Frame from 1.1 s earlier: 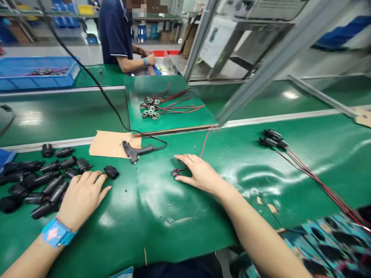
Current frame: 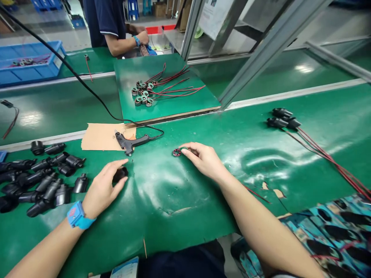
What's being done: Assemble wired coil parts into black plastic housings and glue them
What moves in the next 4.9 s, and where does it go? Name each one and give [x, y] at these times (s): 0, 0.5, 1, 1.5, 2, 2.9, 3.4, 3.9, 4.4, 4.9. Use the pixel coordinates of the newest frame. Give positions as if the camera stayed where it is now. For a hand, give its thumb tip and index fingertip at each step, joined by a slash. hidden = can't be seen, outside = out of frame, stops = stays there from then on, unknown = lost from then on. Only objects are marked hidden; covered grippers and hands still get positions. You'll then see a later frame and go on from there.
wired copper coil with green circuit board: [177, 153] [175, 152] [157, 180] [148, 191] [148, 194] [152, 181] [205, 137] [207, 137] [208, 137] [210, 136]
black plastic housing: [120, 175] [135, 186] [141, 192] [142, 191] [144, 195] [144, 185] [196, 137] [203, 131] [204, 135] [204, 135]
wired copper coil with green circuit board: hidden hidden hidden hidden hidden hidden hidden hidden [141, 124] [128, 192]
left hand: [125, 177]/[127, 163] [146, 190]/[139, 182] [152, 198]/[140, 188] [145, 197]/[149, 184] [151, 198]/[146, 186] [151, 190]/[150, 178] [195, 133]/[192, 125] [140, 102]/[137, 95] [145, 129]/[140, 124] [136, 200]/[120, 176]
right hand: [180, 151]/[178, 150] [171, 156]/[172, 152] [153, 184]/[152, 175] [146, 194]/[146, 184] [156, 186]/[147, 174] [148, 188]/[146, 168] [212, 138]/[221, 126] [207, 136]/[208, 128] [183, 153]/[189, 135] [144, 190]/[133, 185]

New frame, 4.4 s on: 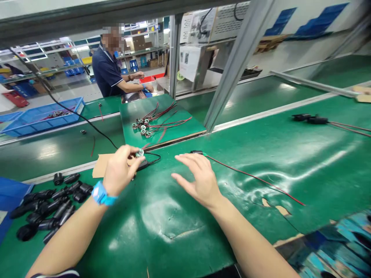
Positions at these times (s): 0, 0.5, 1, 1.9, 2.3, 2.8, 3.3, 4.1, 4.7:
wired copper coil with green circuit board: [140, 154] [133, 212] [140, 217] [138, 216] [137, 212] [137, 217] [143, 218] [155, 193] [157, 196]
black plastic housing: [92, 209] [92, 209] [92, 209] [92, 209] [92, 209] [92, 209] [92, 209] [108, 204] [138, 210]
left hand: [143, 157]/[139, 154] [138, 220]/[125, 197] [144, 230]/[130, 204] [134, 214]/[135, 207] [133, 203]/[141, 215] [134, 206]/[141, 220] [137, 213]/[138, 225] [110, 207]/[110, 202] [145, 215]/[141, 204]
right hand: [174, 174]/[176, 159] [144, 210]/[135, 205] [142, 212]/[138, 207] [144, 207]/[142, 207] [143, 207]/[138, 206] [137, 227]/[132, 208] [137, 231]/[141, 214] [149, 199]/[153, 192] [150, 204]/[152, 194]

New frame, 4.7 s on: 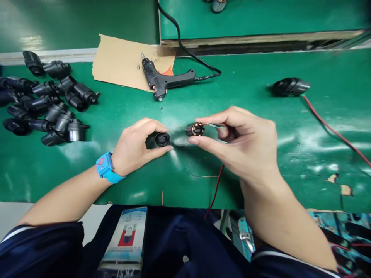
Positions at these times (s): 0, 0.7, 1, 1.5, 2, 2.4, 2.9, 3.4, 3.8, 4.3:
wired copper coil with green circuit board: [195, 130] [172, 142] [168, 141] [172, 147] [180, 152] [232, 128] [303, 106] stops
black plastic housing: [161, 140] [164, 140] [162, 140] [166, 146] [168, 151] [221, 127] [288, 102] stops
wired copper coil with green circuit board: hidden hidden hidden hidden hidden hidden hidden hidden outside [258, 89]
left hand: [170, 148]/[166, 134] [169, 150]/[170, 137] [173, 151]/[169, 136] [176, 155]/[173, 142] [173, 154]/[179, 148] [228, 138]/[238, 119] outside outside outside unknown
right hand: [187, 138]/[194, 125] [169, 147]/[176, 137] [188, 142]/[184, 127] [180, 147]/[174, 132] [178, 154]/[172, 128] [259, 160]/[262, 143] [281, 159]/[278, 160] [309, 131]/[309, 122] [267, 101]/[259, 101] unknown

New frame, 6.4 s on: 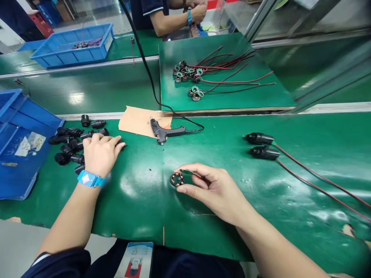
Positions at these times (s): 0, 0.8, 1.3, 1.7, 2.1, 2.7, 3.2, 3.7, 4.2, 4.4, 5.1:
wired copper coil with green circuit board: [177, 179] [172, 182] [169, 187] [171, 183] [170, 184] [170, 183] [169, 182] [168, 181] [172, 183] stops
black plastic housing: [119, 144] [163, 181] [162, 182] [164, 181] [164, 182] [164, 182] [163, 181] [163, 181] [163, 184] [162, 183] [169, 182]
left hand: [124, 143]/[122, 138] [164, 189]/[169, 162] [176, 183]/[165, 181] [169, 188]/[169, 178] [174, 193]/[169, 178] [174, 191]/[169, 179] [172, 189]/[166, 178] [174, 189]/[169, 179] [168, 186]/[170, 182] [173, 187]/[170, 180] [175, 190]/[173, 179]
right hand: [176, 186]/[175, 176] [173, 186]/[169, 175] [170, 190]/[167, 179] [171, 187]/[170, 176] [185, 181]/[181, 182] [175, 188]/[170, 173] [168, 186]/[168, 175] [177, 189]/[170, 169] [169, 187]/[166, 169] [170, 187]/[170, 166] [182, 177]/[181, 180]

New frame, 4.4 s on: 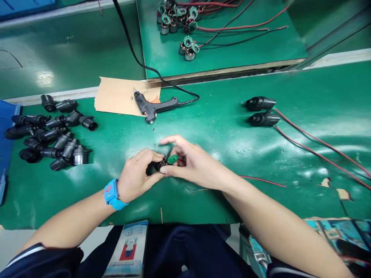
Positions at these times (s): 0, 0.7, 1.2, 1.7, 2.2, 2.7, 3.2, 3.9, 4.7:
wired copper coil with green circuit board: [165, 163] [166, 163] [161, 162] [222, 151] [292, 139] stops
black plastic housing: [154, 167] [162, 164] [154, 163] [212, 149] [277, 134] stops
wired copper coil with green circuit board: hidden hidden hidden hidden hidden [196, 10] [163, 157] [164, 166] [170, 180]
left hand: [166, 170]/[162, 164] [169, 173]/[166, 162] [168, 172]/[157, 154] [197, 152]/[193, 148] [229, 36]/[237, 24] [201, 22]/[202, 5] [165, 166]/[167, 154] [159, 172]/[149, 153] [165, 192]/[165, 181]
right hand: [163, 171]/[161, 148] [175, 159]/[175, 163] [174, 169]/[164, 163] [227, 158]/[220, 148] [270, 175]/[275, 166] [264, 175]/[265, 168] [171, 164]/[162, 145] [168, 177]/[162, 157] [163, 192]/[159, 177]

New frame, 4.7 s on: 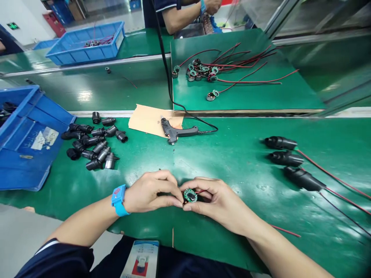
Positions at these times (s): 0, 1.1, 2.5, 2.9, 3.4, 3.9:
wired copper coil with green circuit board: [189, 197] [183, 184] [188, 186] [185, 179] [183, 180] [254, 192]
black plastic housing: [111, 131] [170, 182] [177, 182] [177, 179] [177, 180] [243, 186]
left hand: [184, 206]/[184, 197] [179, 193]/[182, 181] [181, 190]/[188, 179] [180, 187]/[185, 174] [178, 189]/[183, 173] [240, 195]/[248, 197]
right hand: [181, 207]/[177, 193] [183, 195]/[180, 180] [185, 190]/[185, 176] [189, 188]/[190, 165] [201, 187]/[187, 183] [314, 226]/[301, 215]

